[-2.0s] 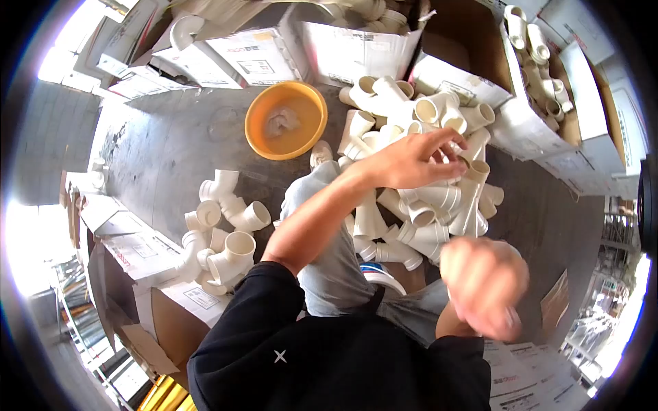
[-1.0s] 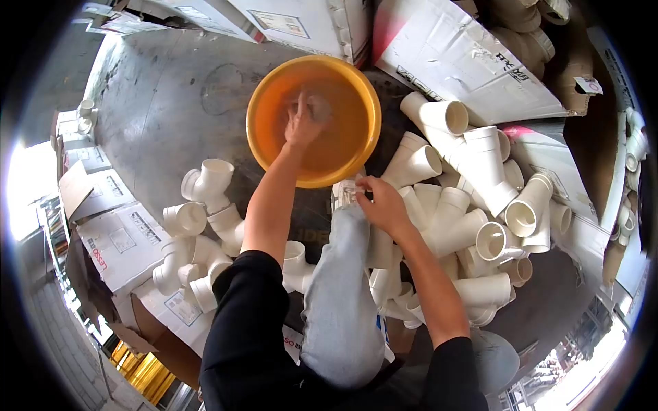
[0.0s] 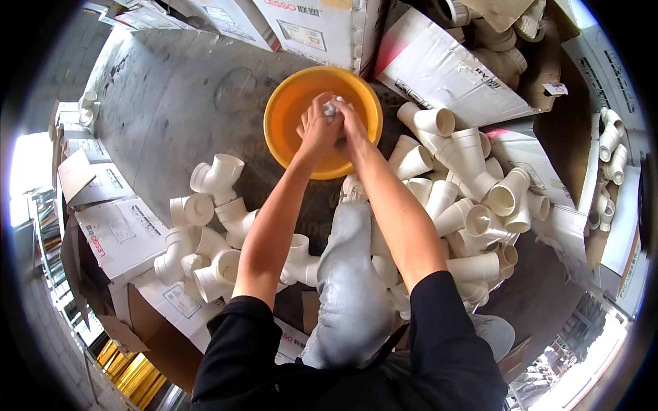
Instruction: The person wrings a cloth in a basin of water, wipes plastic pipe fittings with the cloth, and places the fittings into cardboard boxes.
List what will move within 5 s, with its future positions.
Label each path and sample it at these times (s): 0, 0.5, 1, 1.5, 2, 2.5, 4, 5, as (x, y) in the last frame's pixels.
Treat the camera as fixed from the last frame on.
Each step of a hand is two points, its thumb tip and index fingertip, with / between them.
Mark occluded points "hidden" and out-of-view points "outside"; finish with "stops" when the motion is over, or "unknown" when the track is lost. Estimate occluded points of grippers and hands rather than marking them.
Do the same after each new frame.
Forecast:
white cloth: (330, 108) (324, 126) (307, 144) (283, 164) (258, 170) (269, 165) (298, 179) (264, 183)
orange plastic basin: (323, 122) (326, 123) (317, 149) (302, 168) stops
left hand: (339, 110)/(325, 100) (295, 162)/(290, 163) (291, 191)/(288, 192) (260, 191)/(249, 188) (279, 140)/(282, 144) (282, 141)/(271, 142) (296, 158)/(296, 162) (274, 158)/(285, 156)
right hand: (337, 97)/(325, 102) (329, 114)/(327, 107) (307, 133)/(305, 122) (289, 128)/(284, 133) (283, 133)/(271, 142) (325, 126)/(314, 137) (312, 167)/(324, 165) (283, 157)/(281, 157)

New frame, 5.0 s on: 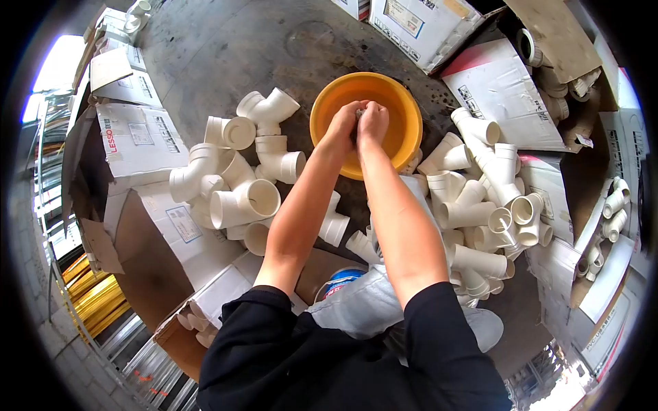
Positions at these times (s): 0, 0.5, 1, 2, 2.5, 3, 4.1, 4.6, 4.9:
white cloth: (360, 114) (369, 126) (367, 113) (366, 132) (375, 122) (385, 111) hidden (448, 77) (561, 241)
left hand: (362, 100)/(372, 104) (378, 108)/(373, 111) (373, 81)/(367, 94) (374, 114)/(371, 116) (375, 97)/(371, 103) (379, 98)/(377, 89) (358, 81)/(366, 81) (447, 60)/(445, 58) (554, 249)/(572, 207)
right hand: (370, 103)/(364, 104) (397, 91)/(388, 100) (400, 99)/(389, 106) (408, 86)/(392, 87) (402, 92)/(389, 97) (386, 95)/(374, 93) (376, 80)/(363, 92) (466, 65)/(457, 61) (557, 255)/(570, 235)

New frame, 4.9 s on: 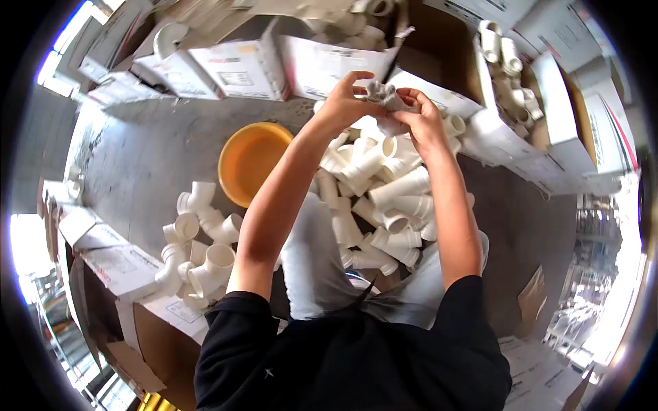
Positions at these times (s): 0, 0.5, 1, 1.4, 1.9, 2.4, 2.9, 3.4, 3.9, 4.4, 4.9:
white cloth: (387, 103) (446, 164) (467, 171) (449, 178) (444, 177) (442, 170) (451, 164) (443, 177) (435, 169) (445, 188) (442, 178)
left hand: (382, 112)/(370, 77) (429, 146)/(426, 148) (453, 161)/(445, 150) (409, 134)/(417, 136) (431, 177)/(434, 159) (435, 156)/(425, 140) (425, 145)/(422, 134) (426, 145)/(430, 140) (427, 140)/(429, 142) (450, 184)/(452, 172) (433, 151)/(438, 141)
right hand: (393, 113)/(395, 92) (473, 168)/(466, 167) (483, 169)/(473, 160) (488, 164)/(483, 156) (472, 170)/(463, 165) (471, 174)/(464, 169) (481, 170)/(478, 167) (487, 177)/(482, 174) (462, 188)/(462, 178) (455, 175)/(459, 171) (470, 176)/(475, 172)

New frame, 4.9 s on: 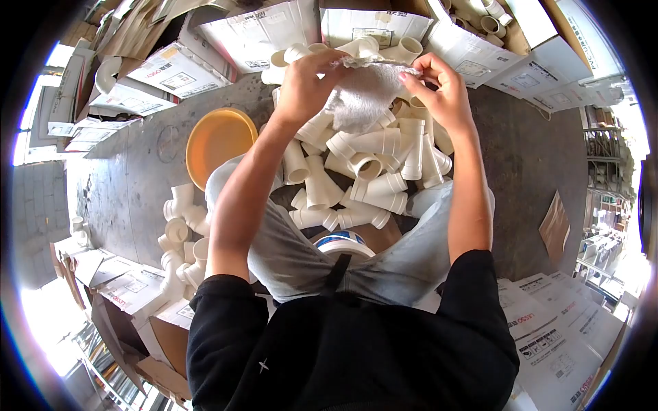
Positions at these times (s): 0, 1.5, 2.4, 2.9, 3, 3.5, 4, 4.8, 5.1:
white cloth: (366, 92) (372, 123) (464, 78) (369, 70) (359, 74) (409, 68) (425, 63) (381, 75) (371, 60)
white Y-shaped pipe fitting: (360, 141) hidden (388, 93) (373, 69) (366, 63) (370, 76) (378, 83) (363, 124) (348, 111)
left hand: (341, 65)/(346, 53) (349, 147)/(346, 121) (370, 109)/(364, 110) (345, 80)/(358, 85) (332, 75)/(359, 81) (341, 85)/(367, 97) (347, 93)/(379, 107) (340, 88)/(338, 80) (325, 86)/(326, 82)
right hand: (402, 79)/(410, 73) (386, 117)/(395, 125) (471, 74)/(476, 70) (369, 103)/(361, 78) (362, 113)/(352, 85) (390, 86)/(388, 75) (407, 78)/(414, 65) (371, 85)/(378, 77) (360, 87)/(364, 74)

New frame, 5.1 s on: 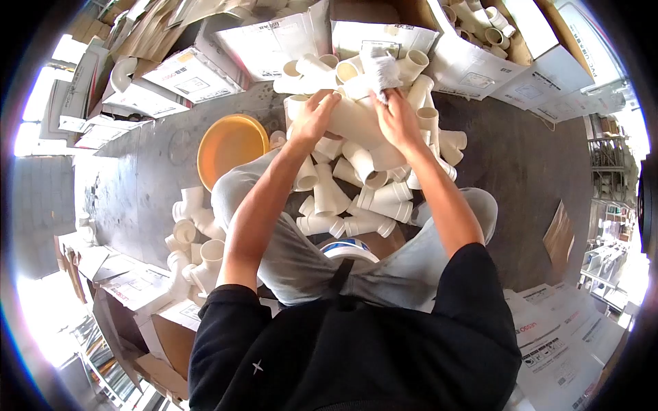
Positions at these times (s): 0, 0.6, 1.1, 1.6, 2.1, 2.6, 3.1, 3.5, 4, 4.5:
white cloth: (378, 72) (356, 74) (398, 94) (403, 79) (338, 113) (358, 86) (365, 83) (371, 81) (370, 72) (335, 96)
white Y-shaped pipe fitting: (357, 119) (346, 103) (359, 101) (366, 113) (366, 97) (346, 99) (364, 104) (331, 85) (359, 107) (327, 70)
left hand: (335, 95)/(337, 92) (330, 85)/(325, 81) (326, 82)/(330, 81) (339, 86)/(337, 83) (320, 85)/(327, 85) (336, 90)/(329, 78) (325, 84)/(323, 78) (297, 80)/(302, 83) (351, 98)/(344, 85) (301, 78)/(304, 73)
right hand: (368, 97)/(372, 85) (360, 111)/(363, 76) (380, 85)/(376, 84) (367, 98)/(386, 80) (327, 164)/(339, 134) (345, 121)/(353, 90) (389, 85)/(383, 87) (364, 109)/(367, 98) (363, 98)/(368, 69) (343, 128)/(342, 105)

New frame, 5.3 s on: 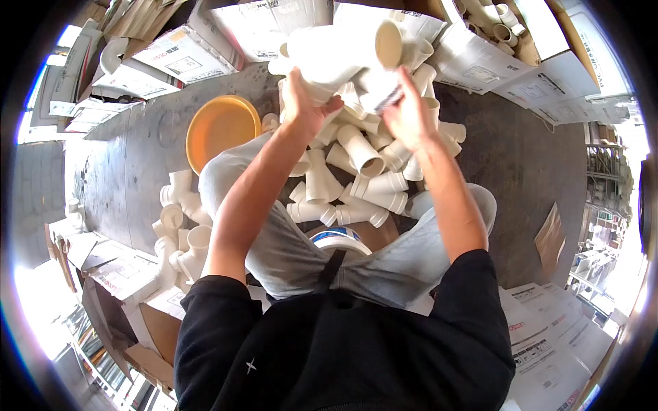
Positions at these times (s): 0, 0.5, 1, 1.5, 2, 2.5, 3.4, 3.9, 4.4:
white cloth: (382, 92) (385, 81) (400, 87) (369, 72) (409, 72) (422, 69) (364, 100) (369, 93) (366, 99)
white Y-shaped pipe fitting: (337, 53) (354, 68) (359, 63) (345, 64) (367, 70) (368, 62) (350, 50) (336, 49) (341, 64)
left hand: (295, 66)/(319, 71) (327, 81)/(353, 94) (333, 72)/(343, 80) (342, 77)/(324, 75) (344, 93)/(351, 70) (338, 70)/(351, 83) (338, 73)/(330, 68) (339, 78)/(318, 74) (330, 81)/(322, 83)
right hand: (402, 67)/(376, 63) (357, 87)/(351, 95) (377, 70)/(374, 81) (334, 108)/(356, 78) (395, 64)/(385, 65) (412, 61)/(400, 63) (336, 101)/(337, 104) (348, 92)/(343, 98) (341, 104)/(341, 109)

